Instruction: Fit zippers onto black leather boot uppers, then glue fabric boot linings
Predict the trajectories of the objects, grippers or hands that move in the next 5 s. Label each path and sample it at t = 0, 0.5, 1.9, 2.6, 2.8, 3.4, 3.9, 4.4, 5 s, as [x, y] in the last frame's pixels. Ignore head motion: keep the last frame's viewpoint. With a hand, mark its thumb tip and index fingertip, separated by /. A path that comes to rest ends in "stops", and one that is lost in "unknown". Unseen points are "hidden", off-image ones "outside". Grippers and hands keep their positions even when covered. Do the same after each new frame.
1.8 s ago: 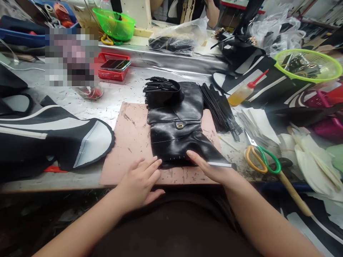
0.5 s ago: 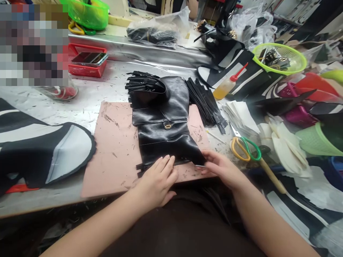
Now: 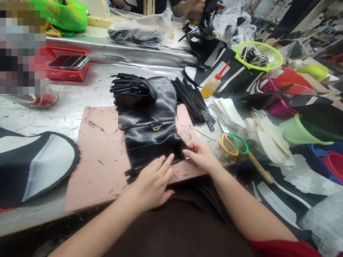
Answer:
black leather boot upper with gold buckle: [153, 131] [152, 129] [150, 124] [148, 125] [148, 125] [154, 123] [156, 124] stops
scissors with yellow and green handles: [231, 140] [231, 140] [240, 147] [205, 185] [208, 187] [220, 183] [226, 137] [225, 148] [225, 148]
left hand: [174, 190]/[170, 171] [182, 187]/[178, 166] [188, 176]/[184, 156] [187, 178]/[185, 156] [186, 178]/[184, 157] [186, 172]/[186, 153] [181, 161]/[184, 149] [187, 153]/[184, 156] [190, 155]/[189, 158]
right hand: [183, 150]/[187, 153] [184, 150]/[186, 150] [237, 153]/[238, 138] [192, 174]/[191, 176] [201, 176]/[197, 179] [217, 188]/[222, 171] [224, 140]/[225, 135] [196, 150]/[192, 153] [191, 155]/[192, 157]

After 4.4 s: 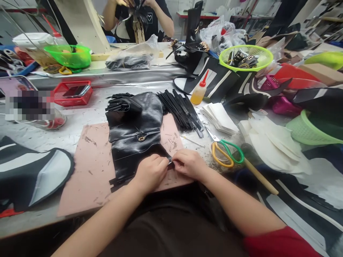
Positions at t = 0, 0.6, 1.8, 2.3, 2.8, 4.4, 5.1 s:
black leather boot upper with gold buckle: [138, 138] [137, 139] [136, 142] [122, 144] [114, 194] [131, 166] [96, 213]
left hand: [167, 164]/[166, 167] [168, 166]/[169, 169] [112, 156]/[104, 162] [107, 180]/[116, 167] [90, 246]/[100, 241] [116, 114]/[122, 110] [101, 172]/[114, 171]
right hand: [177, 160]/[173, 163] [172, 166]/[171, 168] [192, 124]/[193, 121] [142, 149]/[141, 144] [157, 170]/[166, 174] [135, 121]/[129, 120] [124, 155]/[142, 140]

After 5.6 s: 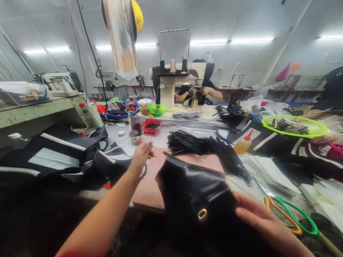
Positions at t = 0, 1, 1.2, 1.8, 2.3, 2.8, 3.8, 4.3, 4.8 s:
black leather boot upper with gold buckle: [201, 203] [196, 194] [199, 186] [205, 199] [203, 197] [203, 192] stops
left hand: [156, 144]/[155, 153] [178, 168]/[178, 169] [174, 167]/[176, 167] [180, 176]/[180, 180] [181, 175]/[180, 180] [183, 183]/[181, 184] [182, 197]/[190, 197] [187, 198]/[190, 200] [183, 198]/[183, 204]

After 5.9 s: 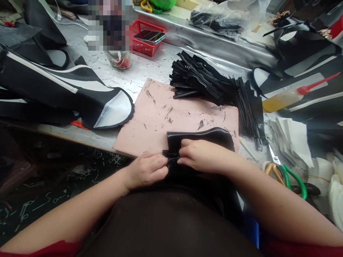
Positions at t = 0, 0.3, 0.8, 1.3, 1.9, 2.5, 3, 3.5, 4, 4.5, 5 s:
black leather boot upper with gold buckle: [203, 156] [203, 155] [202, 153] [202, 154] [203, 154] [203, 153] [203, 153] [202, 150] [202, 151] [202, 148] [201, 146]
left hand: [164, 168]/[166, 171] [169, 168]/[172, 171] [170, 168]/[172, 170] [167, 166]/[172, 167] [172, 165]/[173, 167] [175, 169]/[179, 167] [175, 174]/[179, 168] [176, 170]/[181, 163] [180, 166]/[187, 160] [182, 164]/[192, 157] [186, 162]/[190, 156]
right hand: [179, 161]/[185, 164] [181, 162]/[187, 164] [185, 161]/[190, 162] [183, 157]/[188, 158] [183, 156]/[187, 156] [184, 154]/[187, 156] [186, 159]/[191, 154] [194, 149]/[196, 152] [193, 151]/[196, 152] [202, 146]/[205, 149] [201, 152]/[205, 154]

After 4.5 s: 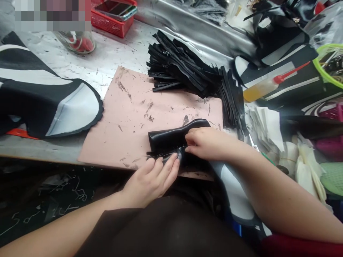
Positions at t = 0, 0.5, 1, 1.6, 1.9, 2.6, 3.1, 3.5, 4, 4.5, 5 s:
black leather boot upper with gold buckle: [188, 150] [186, 148] [185, 146] [188, 147] [188, 147] [194, 147] [192, 146] [190, 145] [190, 144] [191, 144] [191, 146]
left hand: [167, 170]/[177, 161] [170, 168]/[175, 160] [177, 167]/[180, 162] [181, 166]/[184, 157] [182, 166]/[186, 155] [189, 172]/[197, 155] [191, 168]/[201, 153] [196, 167]/[201, 155] [193, 167]/[199, 154] [193, 170]/[200, 154] [177, 170]/[186, 157]
right hand: [188, 147]/[191, 150] [187, 153]/[191, 155] [186, 150]/[190, 152] [201, 147]/[205, 151] [199, 149]/[202, 152] [213, 150]/[223, 150] [211, 145]/[221, 148] [218, 146]/[227, 148] [214, 142]/[226, 140] [229, 133]/[225, 125] [327, 189]/[293, 178]

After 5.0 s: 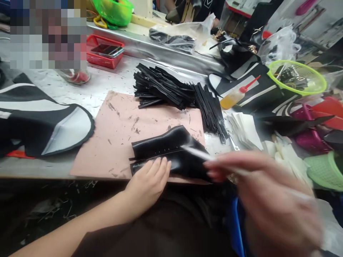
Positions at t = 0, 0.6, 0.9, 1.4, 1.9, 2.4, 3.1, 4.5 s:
thin white marking pen: [220, 161] [175, 154] [176, 149] [171, 153] [170, 153] [170, 154] [173, 152] hidden
left hand: [161, 176]/[170, 164] [157, 174]/[160, 160] [157, 173]/[157, 159] [156, 174]/[156, 161] [157, 174]/[157, 160] [157, 173]/[157, 160] [157, 174]/[157, 159] [138, 157]/[133, 159]
right hand: [236, 169]/[216, 164] [168, 149]/[163, 150] [165, 145]/[165, 151] [160, 150]/[160, 156] [159, 151]/[161, 159] [160, 151]/[161, 159] [164, 148]/[165, 157] [191, 132]/[192, 134]

